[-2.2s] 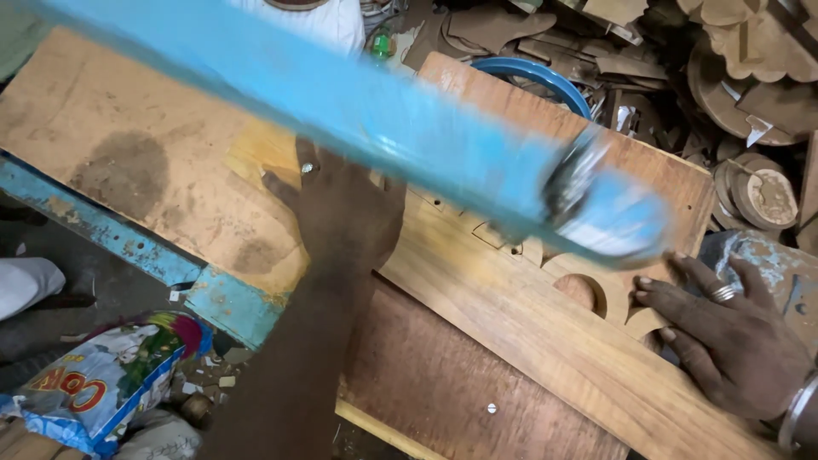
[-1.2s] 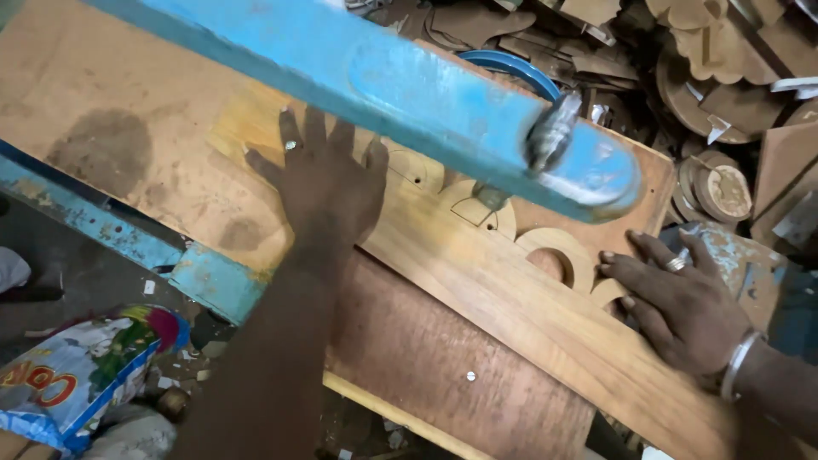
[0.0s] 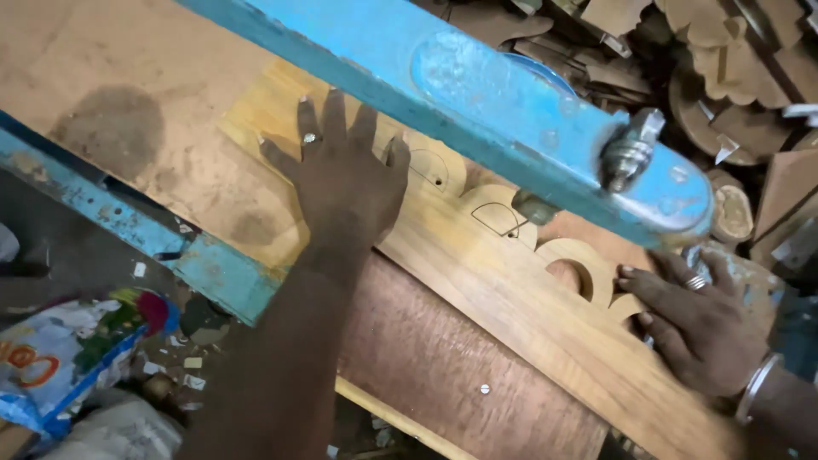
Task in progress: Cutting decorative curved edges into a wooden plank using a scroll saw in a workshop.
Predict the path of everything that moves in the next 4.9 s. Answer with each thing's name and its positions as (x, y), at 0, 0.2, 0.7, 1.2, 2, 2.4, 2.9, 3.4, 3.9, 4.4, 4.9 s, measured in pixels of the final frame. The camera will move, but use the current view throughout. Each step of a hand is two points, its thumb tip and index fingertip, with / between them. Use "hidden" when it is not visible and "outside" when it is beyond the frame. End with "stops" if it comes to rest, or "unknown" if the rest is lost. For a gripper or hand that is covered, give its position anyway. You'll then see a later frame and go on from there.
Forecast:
long wooden plank with scalloped edge: (530, 317) (533, 317) (531, 316) (530, 314) (529, 316) (528, 314) (531, 312) (534, 309) (539, 307) (535, 305) (535, 297)
right hand: (655, 318)/(635, 276) (657, 319)/(636, 275) (655, 322)/(630, 276) (650, 321)/(629, 280) (646, 320)/(627, 278) (645, 319)/(629, 276) (643, 320)/(627, 274) (647, 313)/(631, 269) (645, 309)/(631, 265) (648, 303)/(630, 262) (649, 297)/(629, 261)

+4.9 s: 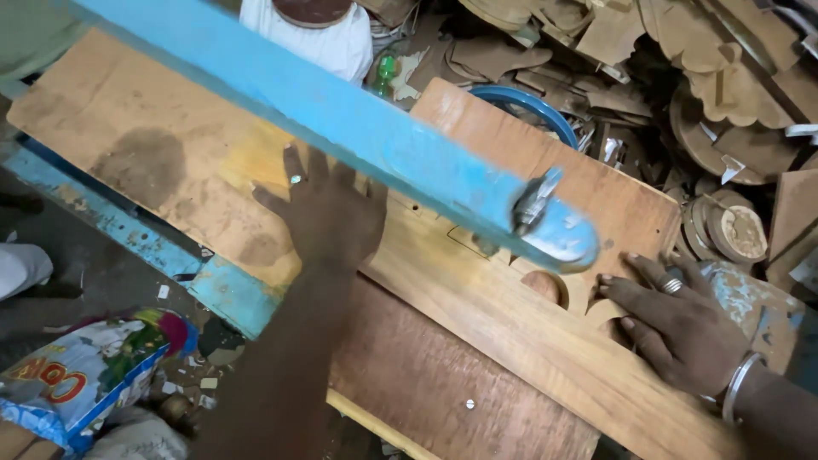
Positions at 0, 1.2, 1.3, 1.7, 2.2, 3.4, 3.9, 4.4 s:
long wooden plank with scalloped edge: (514, 319) (504, 338) (504, 342) (505, 349) (500, 348) (502, 341) (505, 338) (501, 345)
left hand: (377, 180)/(346, 152) (403, 211)/(381, 170) (407, 214)/(386, 175) (409, 210)/(388, 176) (409, 210)/(391, 173) (412, 217)/(392, 171) (414, 215)/(394, 169) (417, 213)/(399, 165)
right hand: (627, 319)/(607, 284) (601, 343)/(591, 306) (600, 346)/(590, 307) (599, 355)/(588, 316) (594, 357)/(586, 315) (602, 351)/(589, 309) (607, 345)/(593, 306) (596, 360)/(587, 320)

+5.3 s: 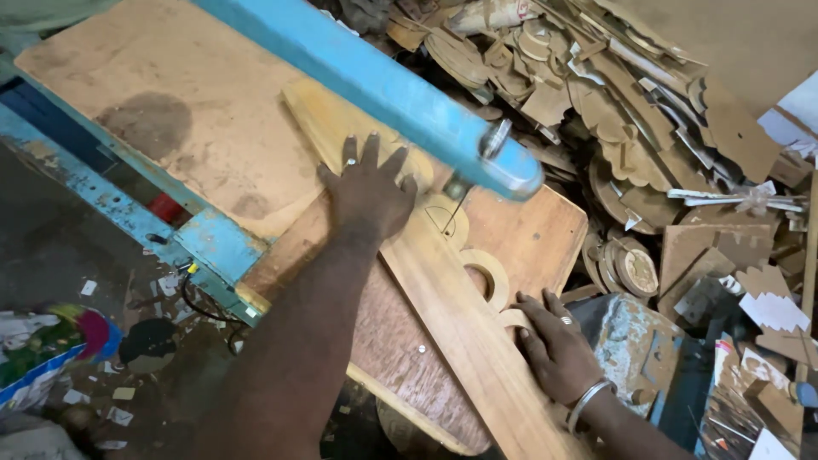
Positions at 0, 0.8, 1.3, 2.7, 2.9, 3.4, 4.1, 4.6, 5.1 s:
long wooden plank with scalloped edge: (454, 307) (441, 299) (438, 299) (441, 294) (435, 296) (429, 284) (422, 286) (429, 288) (442, 291)
left hand: (410, 180)/(400, 147) (414, 170)/(404, 138) (416, 167)/(405, 136) (407, 169)/(397, 159) (415, 170)/(404, 152) (421, 170)/(417, 149) (418, 171)/(416, 150) (413, 176)/(401, 165) (405, 183)/(399, 155)
right hand: (525, 333)/(522, 305) (511, 336)/(513, 306) (504, 341)/(507, 308) (513, 342)/(521, 311) (511, 348)/(516, 318) (487, 352)/(498, 321) (489, 341)/(498, 314) (504, 337)/(507, 303) (517, 321)/(516, 291)

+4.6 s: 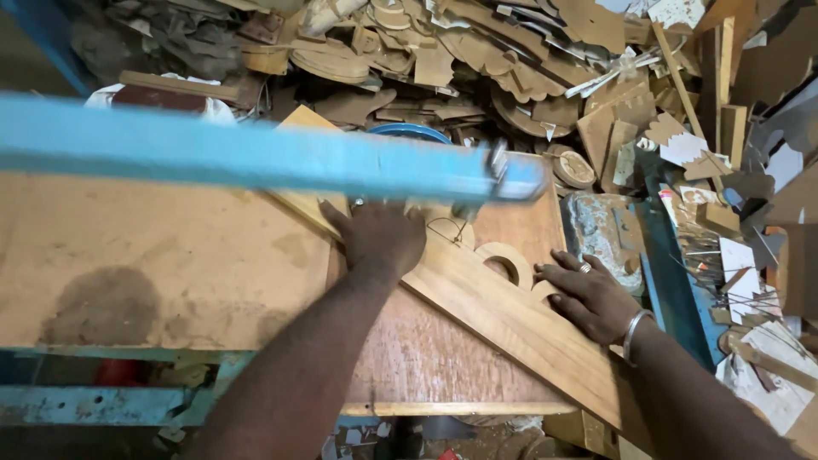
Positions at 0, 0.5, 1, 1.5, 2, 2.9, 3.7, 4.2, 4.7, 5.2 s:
long wooden plank with scalloped edge: (477, 296) (488, 292) (493, 283) (492, 281) (489, 281) (486, 290) (481, 278) (474, 286) (473, 289) (474, 303)
left hand: (417, 210)/(393, 203) (413, 220)/(387, 196) (410, 222)/(383, 194) (407, 224)/(380, 193) (405, 225)/(381, 194) (410, 222)/(390, 188) (413, 197)/(394, 174) (419, 192)/(399, 175) (418, 190)/(398, 180) (426, 247)/(401, 208)
right hand: (556, 300)/(541, 271) (557, 281)/(541, 256) (559, 264)/(542, 242) (555, 261)/(539, 241) (553, 261)/(535, 237) (557, 277)/(541, 257) (551, 281)/(536, 250) (549, 295)/(538, 271) (551, 298)/(539, 271) (541, 306)/(530, 279)

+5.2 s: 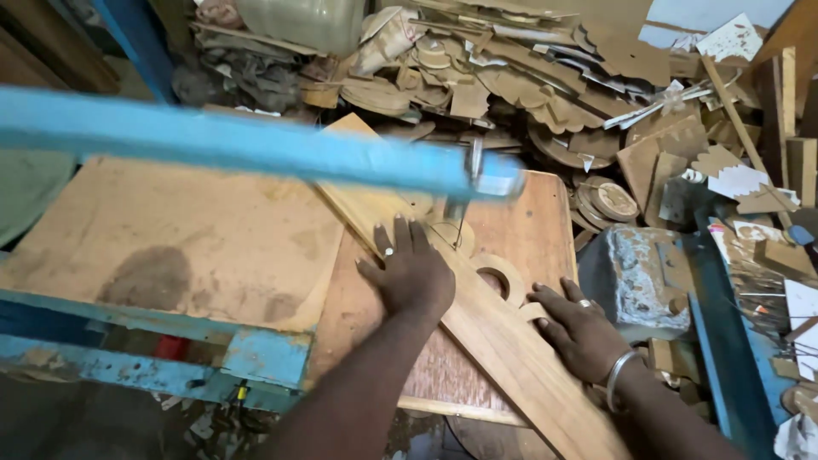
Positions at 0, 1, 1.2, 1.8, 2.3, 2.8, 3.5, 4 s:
long wooden plank with scalloped edge: (473, 313) (440, 324) (440, 333) (453, 360) (465, 362) (457, 388) (431, 410) (384, 420)
left hand: (429, 253)/(409, 217) (433, 227)/(442, 192) (437, 225)/(444, 195) (433, 204)/(442, 166) (440, 234)/(448, 205) (445, 277)/(445, 241) (441, 306)/(438, 268) (437, 313)/(431, 275)
right hand: (542, 323)/(534, 296) (489, 354)/(509, 332) (492, 413)/(521, 383) outside outside outside outside outside

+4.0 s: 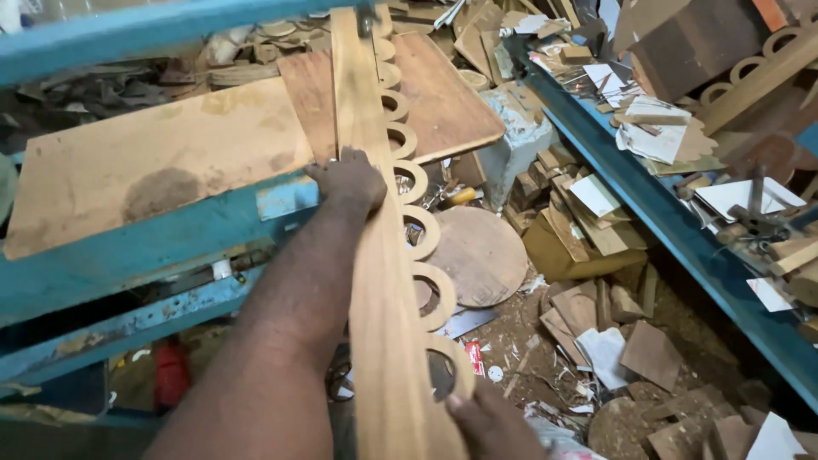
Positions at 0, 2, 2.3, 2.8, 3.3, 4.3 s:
long wooden plank with scalloped edge: (381, 249) (317, 201) (313, 216) (312, 230) (312, 227) (388, 208)
left hand: (375, 168)/(357, 153) (367, 279)/(309, 227) (372, 284)/(314, 236) (368, 290)/(309, 243) (366, 254)/(309, 238) (445, 171)/(425, 198)

